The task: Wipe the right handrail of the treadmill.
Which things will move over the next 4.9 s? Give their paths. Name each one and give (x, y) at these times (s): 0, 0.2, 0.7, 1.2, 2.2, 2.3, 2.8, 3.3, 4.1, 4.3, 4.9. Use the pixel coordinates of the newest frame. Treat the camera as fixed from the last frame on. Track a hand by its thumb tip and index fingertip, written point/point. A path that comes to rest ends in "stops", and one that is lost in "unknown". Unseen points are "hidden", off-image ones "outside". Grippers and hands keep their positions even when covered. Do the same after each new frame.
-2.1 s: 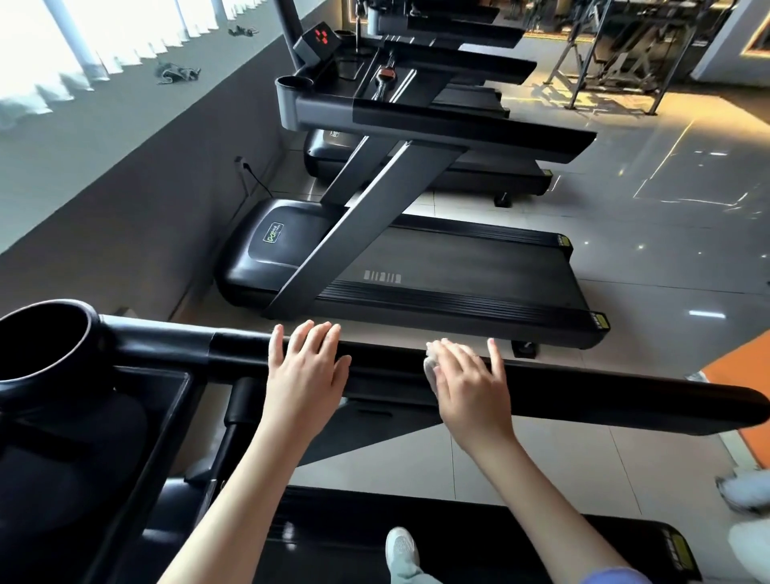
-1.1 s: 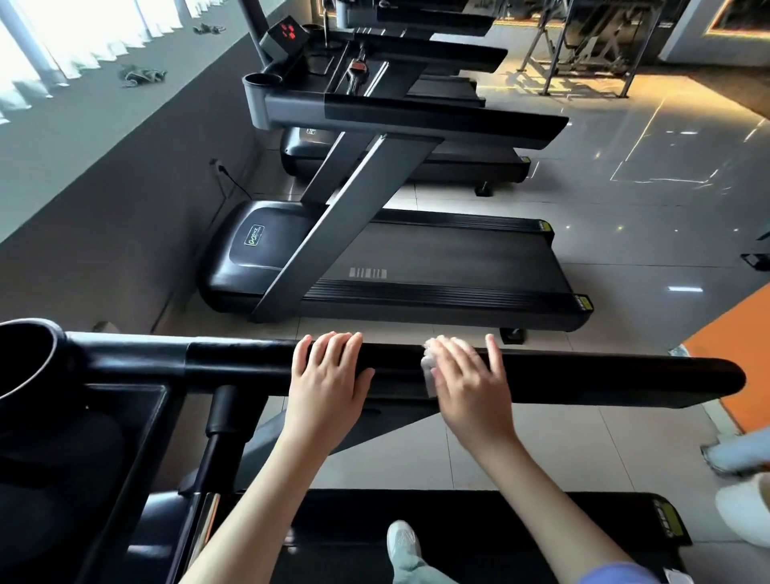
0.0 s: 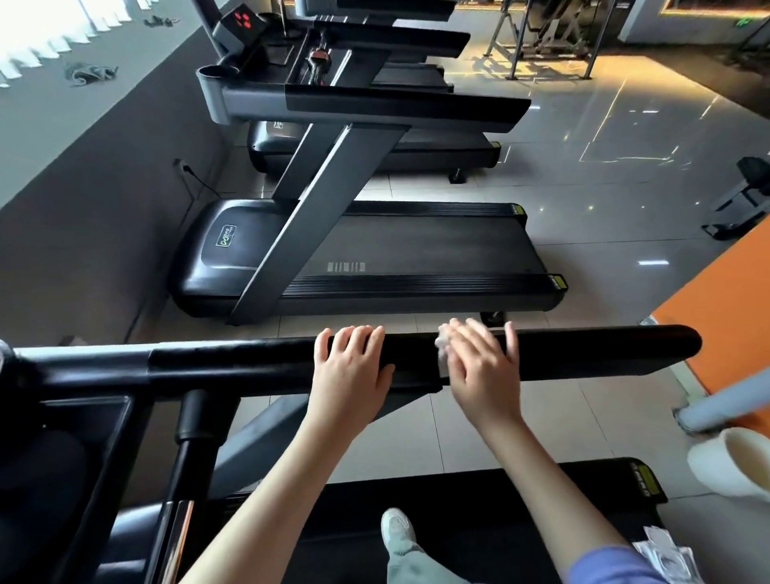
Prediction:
crumpled white wet wipe: (443, 353) (422, 355) (451, 351) (464, 344) (462, 336) (469, 334) (458, 337) (473, 346) (481, 335) (495, 339) (494, 339)
left hand: (384, 370)/(372, 341) (386, 366)/(375, 341) (385, 365)/(375, 339) (383, 371)/(373, 338) (404, 369)/(389, 338) (409, 369)/(392, 340) (414, 363)/(393, 344) (414, 363)/(390, 346) (403, 373)/(393, 340) (425, 380)/(419, 346) (432, 363)/(424, 338)
right hand: (455, 343)/(448, 328) (434, 349)/(431, 332) (464, 343)/(463, 327) (477, 345)/(469, 328) (468, 352)/(470, 325) (463, 347)/(475, 325) (459, 356)/(463, 327) (485, 351)/(480, 331) (490, 336)/(486, 325) (508, 344)/(503, 331) (508, 344)/(495, 328)

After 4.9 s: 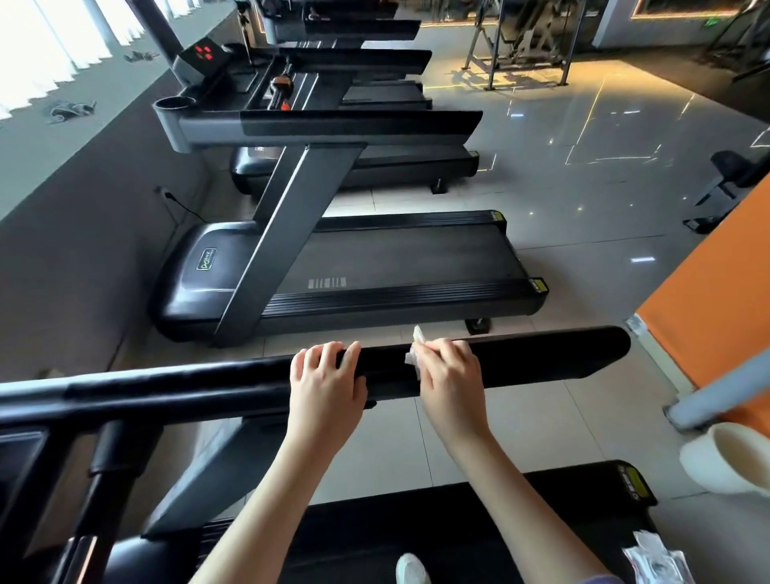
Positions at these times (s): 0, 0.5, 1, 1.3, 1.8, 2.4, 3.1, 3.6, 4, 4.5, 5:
crumpled white wet wipe: (415, 350) (459, 342) (443, 340) (477, 336) (456, 345) (495, 332) (536, 327) (513, 334) (522, 340) (563, 333) (564, 326)
left hand: (353, 379)/(350, 354) (356, 393)/(348, 361) (367, 392)/(358, 357) (372, 393)/(362, 364) (382, 391)/(370, 363) (436, 387)/(432, 354) (442, 376)/(431, 351) (441, 377)/(429, 356) (438, 379)/(429, 355) (490, 385)/(485, 353) (484, 385)/(481, 352)
right hand: (426, 355)/(418, 339) (462, 341)/(457, 348) (449, 358)/(440, 351) (480, 353)/(475, 341) (465, 348)/(456, 348) (498, 342)/(494, 343) (544, 335)/(537, 338) (523, 343)/(515, 337) (530, 352)/(527, 344) (572, 340)/(569, 342) (579, 325)/(562, 332)

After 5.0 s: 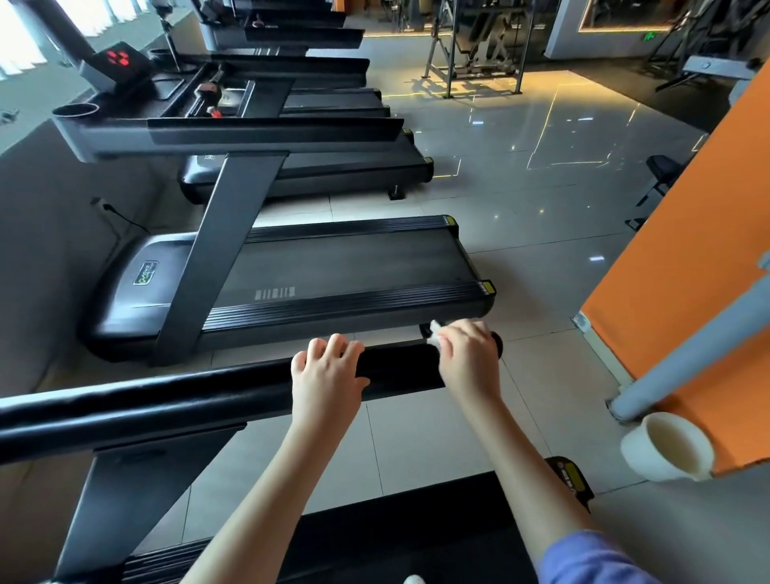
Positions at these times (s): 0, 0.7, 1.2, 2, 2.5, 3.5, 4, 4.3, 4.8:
crumpled white wet wipe: (434, 334) (479, 335) (463, 350) (470, 374) (464, 378) (457, 380) (478, 365) (465, 369) (472, 355)
left hand: (360, 397)/(353, 364) (360, 395)/(352, 362) (358, 391)/(353, 360) (343, 376)/(335, 350) (343, 370)/(332, 344) stops
right hand: (444, 332)/(436, 339) (489, 347)/(485, 347) (467, 365)/(465, 364) (464, 377)/(465, 373) (459, 384)/(462, 381) (454, 387)/(461, 380) (471, 373)/(477, 365) (461, 377)/(467, 372) (474, 367)/(475, 355)

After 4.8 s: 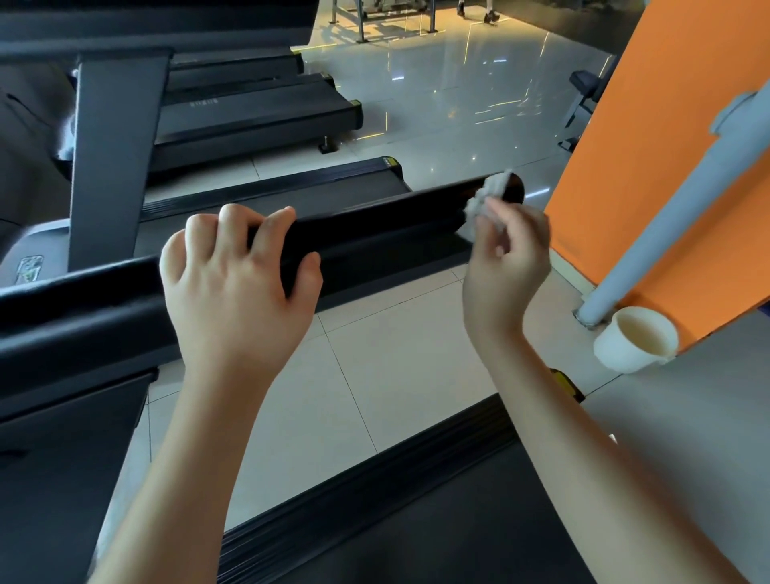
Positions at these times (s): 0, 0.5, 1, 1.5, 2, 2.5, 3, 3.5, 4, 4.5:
crumpled white wet wipe: (485, 204) (464, 182) (449, 254) (453, 243) (411, 220) (401, 188) (400, 216) (419, 269) (392, 240) (367, 207)
left hand: (298, 244)/(271, 211) (299, 245)/(272, 210) (298, 244)/(271, 211) (301, 245)/(270, 209) (300, 246)/(269, 211) (300, 251)/(267, 209) (275, 268)/(247, 220) (275, 265)/(247, 219) (275, 267)/(246, 219) (256, 270)/(223, 218)
right hand: (491, 220)/(489, 204) (494, 194)/(468, 181) (452, 266)/(453, 262) (448, 252)/(449, 243) (425, 225)/(414, 213) (431, 181)/(405, 191) (419, 233)/(407, 210) (416, 281)/(415, 277) (399, 250)/(399, 235) (388, 202)/(370, 206)

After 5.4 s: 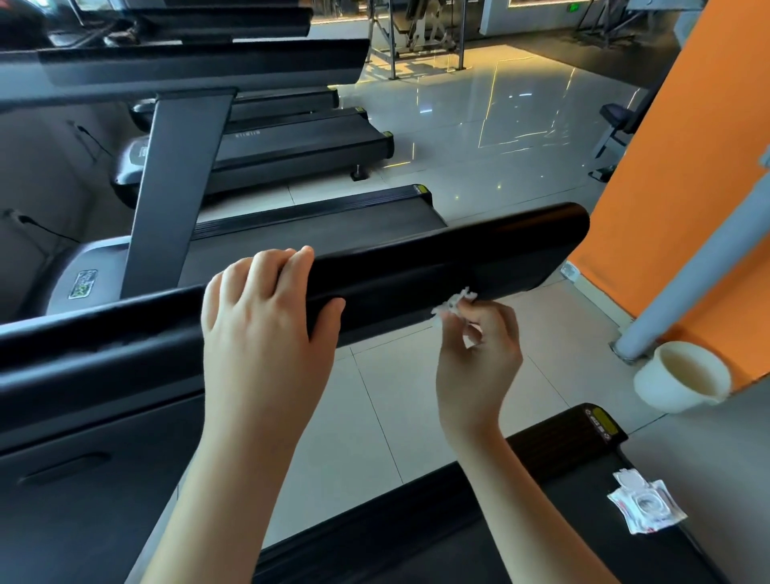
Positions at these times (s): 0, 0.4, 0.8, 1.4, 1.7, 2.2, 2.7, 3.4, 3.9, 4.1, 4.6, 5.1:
crumpled white wet wipe: (454, 302) (428, 294) (383, 258) (387, 267) (407, 305) (379, 301) (344, 254) (350, 287) (327, 339) (319, 337) (307, 262) (288, 275)
left hand: (327, 295)/(295, 253) (316, 301)/(274, 257) (316, 299)/(270, 260) (314, 302)/(270, 260) (294, 320)/(255, 262) (290, 318)/(234, 268) (286, 321)/(241, 271) (237, 331)/(177, 283) (235, 328)/(173, 282) (235, 329)/(173, 283) (230, 338)/(178, 281) (195, 346)/(141, 287)
right hand: (448, 314)/(453, 308) (436, 298)/(437, 283) (402, 255)/(384, 255) (410, 281)/(396, 262) (413, 304)/(412, 310) (391, 302)/(386, 294) (366, 249)/(347, 243) (370, 305)/(360, 277) (341, 332)/(335, 328) (329, 332)/(328, 328) (319, 250)/(307, 253) (320, 304)/(301, 265)

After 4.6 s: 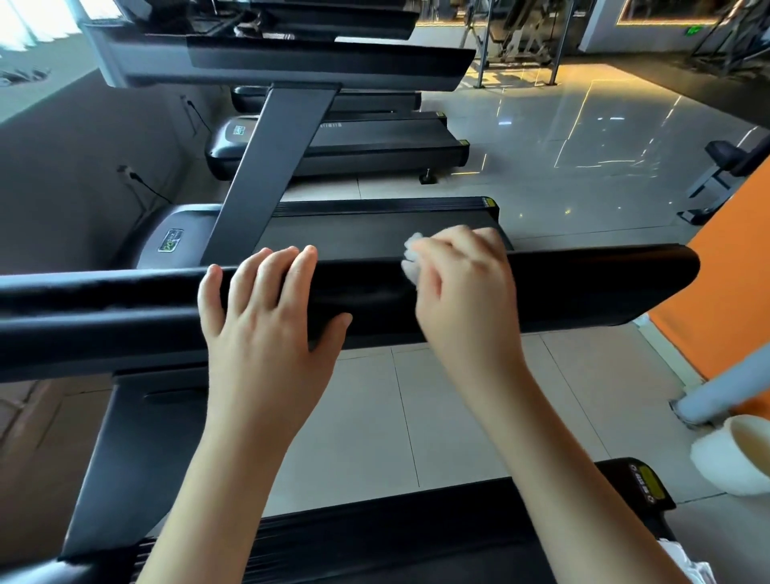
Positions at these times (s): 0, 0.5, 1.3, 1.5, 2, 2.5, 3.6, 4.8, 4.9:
crumpled white wet wipe: (413, 258) (397, 267) (339, 334) (363, 336) (324, 306) (322, 264) (301, 292) (267, 277) (302, 262)
left hand: (336, 313)/(300, 255) (307, 314)/(272, 255) (255, 313)/(222, 257) (255, 311)/(221, 255) (254, 312)/(223, 256) (252, 316)/(221, 255) (218, 324)/(192, 261) (170, 332)/(132, 262) (166, 333)/(118, 265)
right hand: (428, 250)/(413, 250) (423, 299)/(409, 260) (353, 336)/(344, 321) (376, 333)/(365, 319) (341, 303)/(334, 286) (335, 243)/(334, 258) (328, 298)/(314, 282) (287, 275)/(284, 277) (310, 253)/(310, 264)

